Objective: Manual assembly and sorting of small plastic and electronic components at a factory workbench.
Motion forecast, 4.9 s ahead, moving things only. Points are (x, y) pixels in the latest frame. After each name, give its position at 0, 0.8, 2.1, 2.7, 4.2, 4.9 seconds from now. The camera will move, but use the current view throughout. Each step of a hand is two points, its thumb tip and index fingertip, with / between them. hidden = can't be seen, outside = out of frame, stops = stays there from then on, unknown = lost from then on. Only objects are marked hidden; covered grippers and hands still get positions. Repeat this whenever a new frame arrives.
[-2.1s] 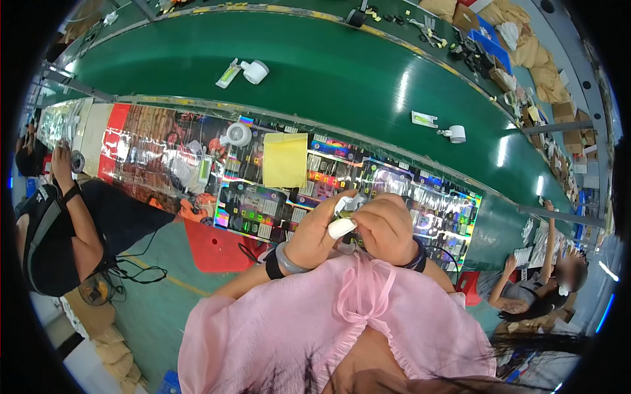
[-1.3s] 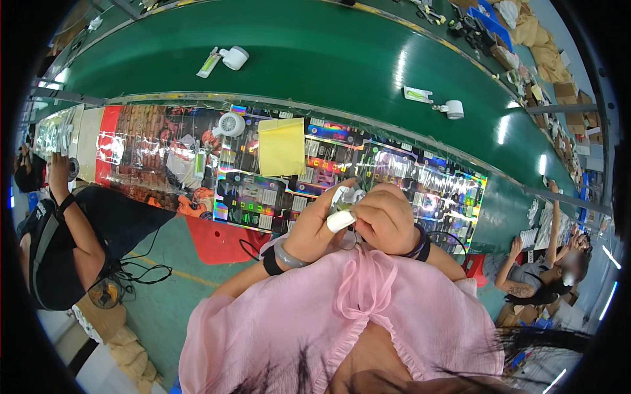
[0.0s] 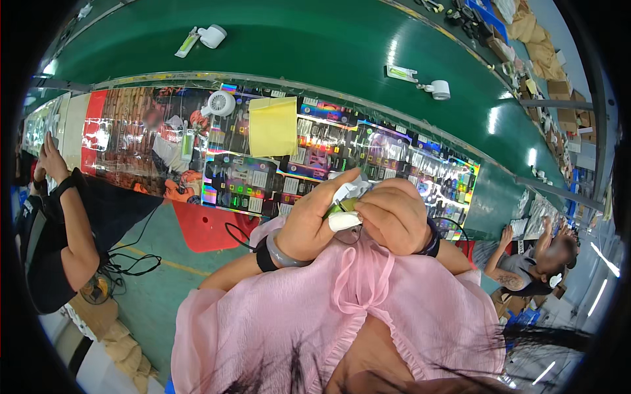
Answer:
white handheld fan assembly: (353, 192) (346, 175) (338, 143) (285, 47) (221, 32) (221, 32)
white handheld fan assembly: (421, 84) (421, 84) (421, 84) (387, 65) (366, 138) (378, 164)
left hand: (354, 215)/(352, 172) (340, 183)/(351, 169) (341, 145)/(344, 136) (273, 31)/(262, 25) (348, 140)/(353, 137) (357, 185)/(359, 148)
right hand: (361, 218)/(362, 203) (352, 190)/(353, 180) (365, 133)/(354, 120) (391, 82)/(395, 77) (381, 151)/(386, 135) (374, 180)/(381, 174)

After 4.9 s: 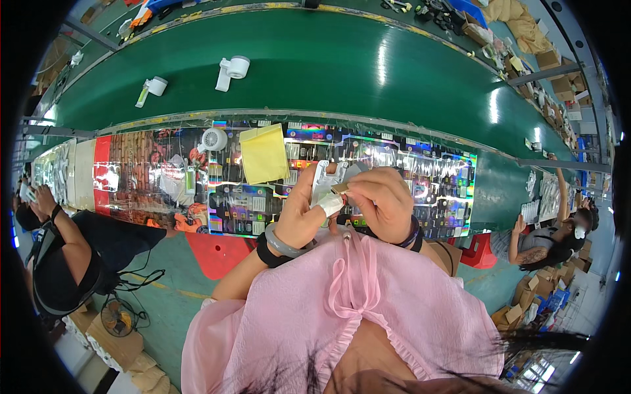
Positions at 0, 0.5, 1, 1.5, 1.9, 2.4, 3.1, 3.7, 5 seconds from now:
white handheld fan assembly: (332, 179) (334, 186) (329, 193) (331, 190) (331, 190) (322, 181) (314, 143) (324, 86) (235, 93)
white handheld fan assembly: (202, 153) (202, 153) (202, 153) (202, 153) (202, 153) (202, 153) (202, 153) (202, 153) (164, 163)
left hand: (336, 200)/(334, 166) (342, 212)/(341, 178) (345, 216)/(344, 171) (345, 208)/(343, 170) (341, 205)/(343, 176) (323, 182)/(335, 165) (317, 158)/(317, 149) (286, 109)/(273, 94) (201, 170)/(189, 166)
right hand: (350, 193)/(353, 186) (349, 200)/(349, 192) (346, 202)/(348, 192) (349, 202)/(350, 193) (346, 203)/(347, 195) (341, 191)/(344, 170) (333, 158)/(337, 129) (331, 88)/(351, 77) (219, 176)/(221, 172)

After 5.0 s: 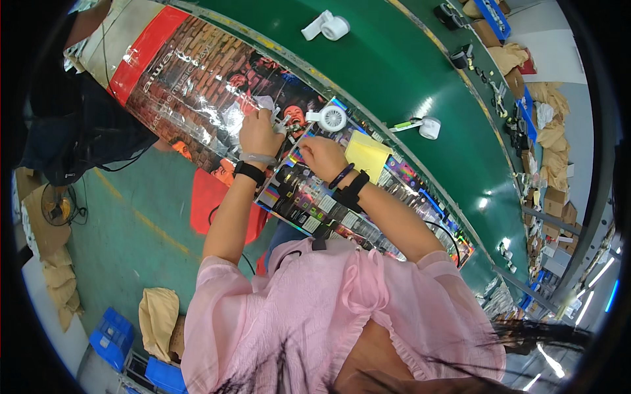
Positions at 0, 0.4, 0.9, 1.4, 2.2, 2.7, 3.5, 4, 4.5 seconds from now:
white handheld fan assembly: (304, 120) (298, 124) (296, 131) (309, 128) (366, 189) (364, 195) (357, 198) (361, 200) (360, 205)
left hand: (279, 130)/(269, 117) (277, 134)/(264, 117) (285, 149)/(279, 135) (295, 142)/(297, 117) (367, 200)/(369, 178) (364, 212)/(366, 182) (363, 214)/(364, 193) (365, 214)/(366, 189) (362, 219)/(362, 195)
right hand: (302, 152)/(303, 149) (293, 147)/(297, 142) (317, 145)/(318, 141) (321, 126)/(318, 119) (385, 193)/(384, 188) (370, 197)/(374, 195) (358, 192)/(365, 180) (365, 200)/(364, 184) (360, 201)/(360, 185)

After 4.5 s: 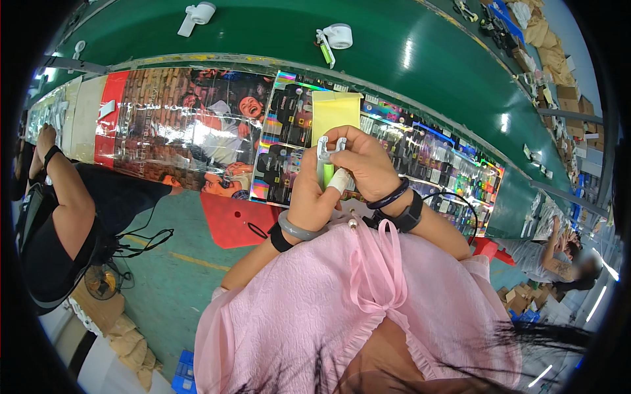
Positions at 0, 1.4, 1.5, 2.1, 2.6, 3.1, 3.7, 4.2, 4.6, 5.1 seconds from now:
white handheld fan assembly: (329, 161) (327, 164) (327, 164) (327, 170) (327, 164) (338, 168) (342, 160) (348, 163) (351, 164) (352, 166)
left hand: (341, 175)/(333, 150) (342, 175)/(333, 147) (342, 175)/(333, 148) (309, 146)/(336, 137) (314, 154)/(328, 140) (339, 156)/(346, 150) (347, 175)/(349, 141) (350, 183)/(353, 146) (353, 187)/(355, 150) (352, 187)/(353, 153)
right hand: (331, 157)/(325, 141) (347, 178)/(337, 158) (347, 180)/(336, 160) (348, 190)/(337, 175) (364, 186)/(356, 182) (369, 160)/(371, 154) (365, 169)/(368, 158) (362, 176)/(367, 166) stops

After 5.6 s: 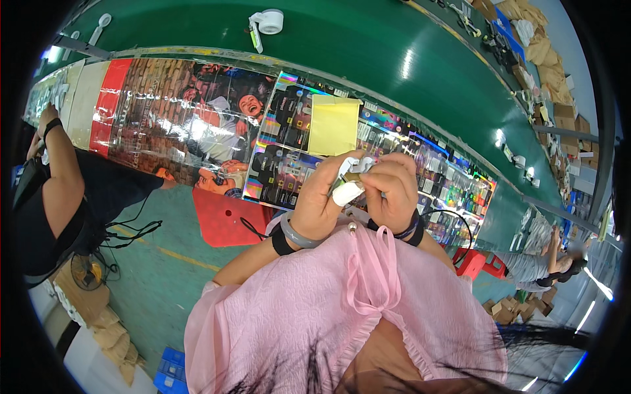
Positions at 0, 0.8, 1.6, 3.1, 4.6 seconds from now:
white handheld fan assembly: (352, 171) (348, 172) (354, 176) (359, 188) (355, 182)
left hand: (352, 182)/(355, 155) (350, 185)/(350, 167) (354, 188)/(357, 166) (370, 214)/(367, 168) (358, 194)/(361, 182)
right hand: (358, 180)/(364, 176) (358, 183)/(361, 180) (361, 188)/(362, 181) (372, 202)/(371, 198) (365, 196)/(364, 187)

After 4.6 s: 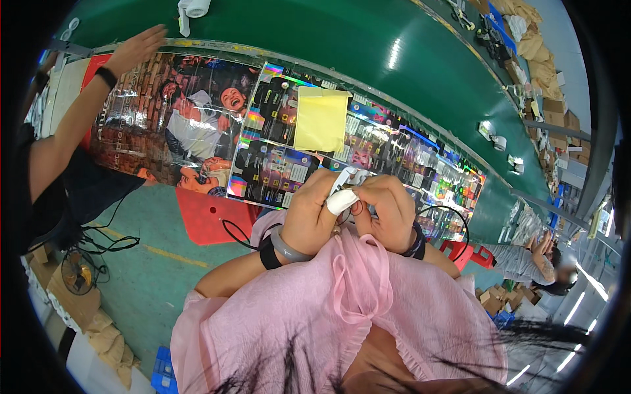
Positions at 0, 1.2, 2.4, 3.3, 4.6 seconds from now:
white handheld fan assembly: (346, 183) (348, 189) (345, 186) (342, 198) (326, 197)
left hand: (350, 196)/(352, 182) (349, 205)/(352, 178) (354, 203)/(348, 167) (333, 200)/(341, 181) (313, 161)/(329, 167)
right hand: (356, 197)/(356, 189) (355, 207)/(356, 197) (355, 192)/(363, 175) (351, 218)/(342, 170) (334, 171)/(320, 162)

